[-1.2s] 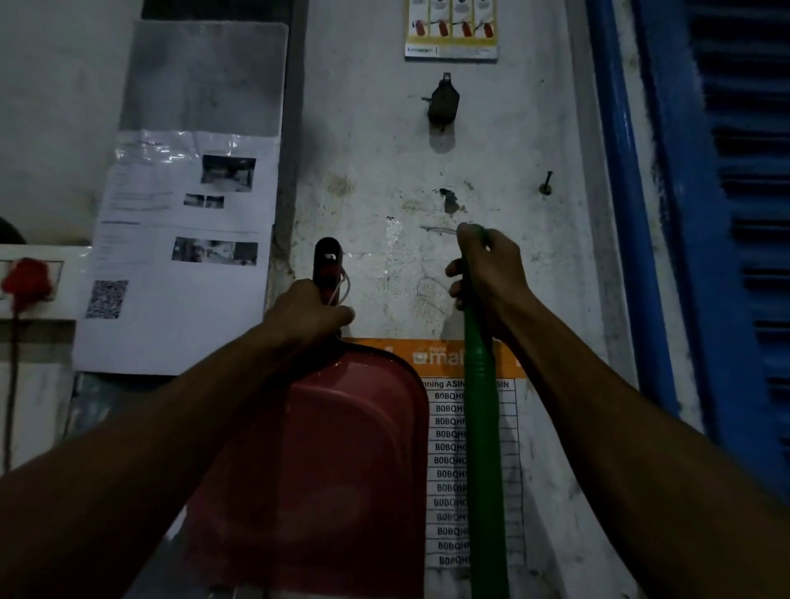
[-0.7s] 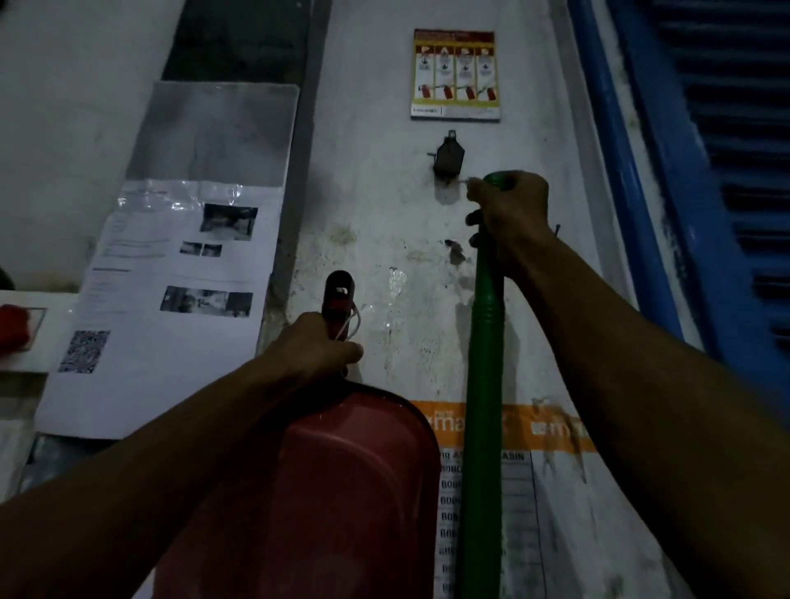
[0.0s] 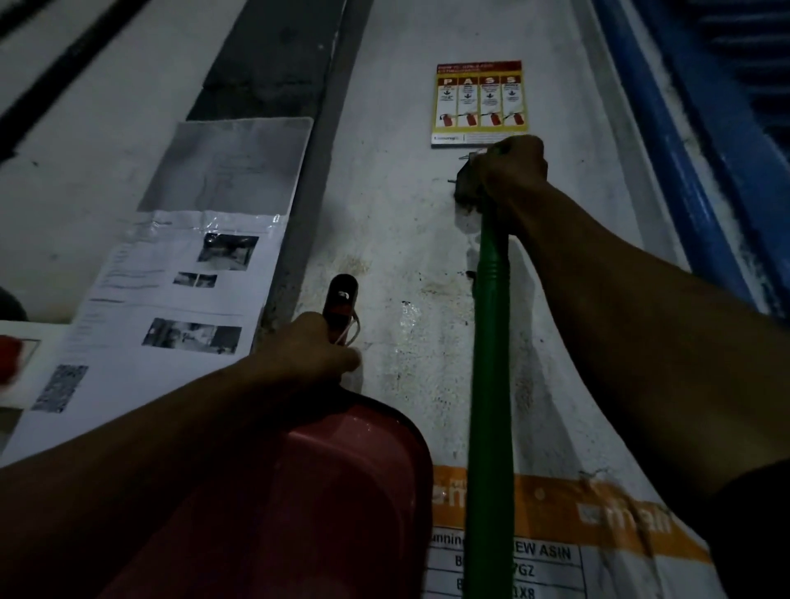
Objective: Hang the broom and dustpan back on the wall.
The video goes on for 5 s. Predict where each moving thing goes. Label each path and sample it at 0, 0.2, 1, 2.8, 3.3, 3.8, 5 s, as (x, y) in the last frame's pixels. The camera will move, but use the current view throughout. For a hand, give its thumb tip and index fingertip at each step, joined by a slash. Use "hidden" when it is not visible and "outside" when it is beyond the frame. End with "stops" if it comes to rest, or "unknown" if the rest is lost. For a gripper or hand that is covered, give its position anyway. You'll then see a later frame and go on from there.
broom with green handle: (490, 426) (499, 438) outside stops
red plastic dustpan: (315, 506) (301, 513) outside hidden hidden hidden outside
left hand: (356, 357)/(336, 358) (357, 358)/(334, 354) (283, 437)/(251, 455) (212, 526)/(219, 500) (235, 492)/(211, 519) (246, 564)/(221, 593) (340, 307)/(361, 284)
right hand: (474, 160)/(483, 150) (467, 188)/(480, 182) (262, 512)/(247, 571) outside unknown

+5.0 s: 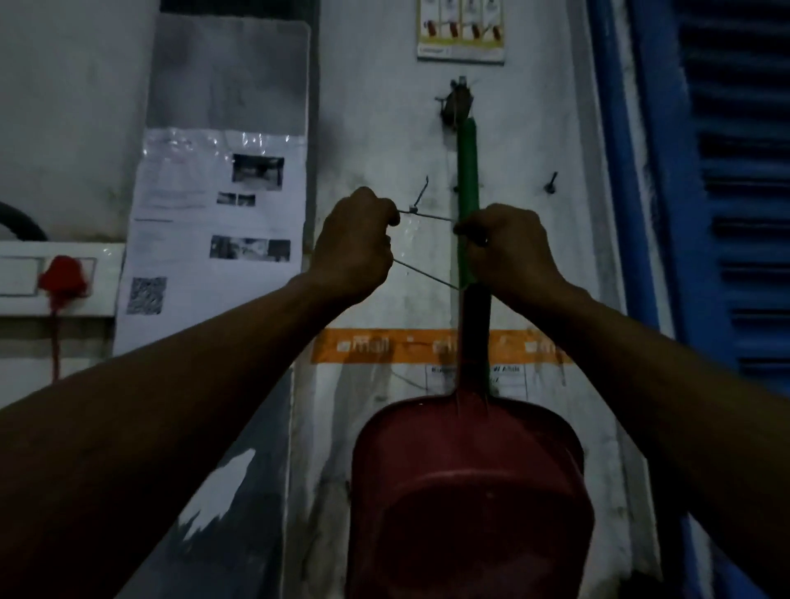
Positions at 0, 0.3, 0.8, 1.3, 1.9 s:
red plastic dustpan: (469, 488) (495, 390) (483, 296) (497, 332) (497, 352)
left hand: (380, 226)/(391, 207) (401, 158)/(420, 142) (416, 104)/(428, 71) (432, 155)/(437, 134) (377, 282)/(367, 256)
right hand: (473, 233)/(458, 221) (495, 150)/(490, 124) (483, 95)/(483, 74) (472, 153)/(471, 131) (482, 237)/(493, 236)

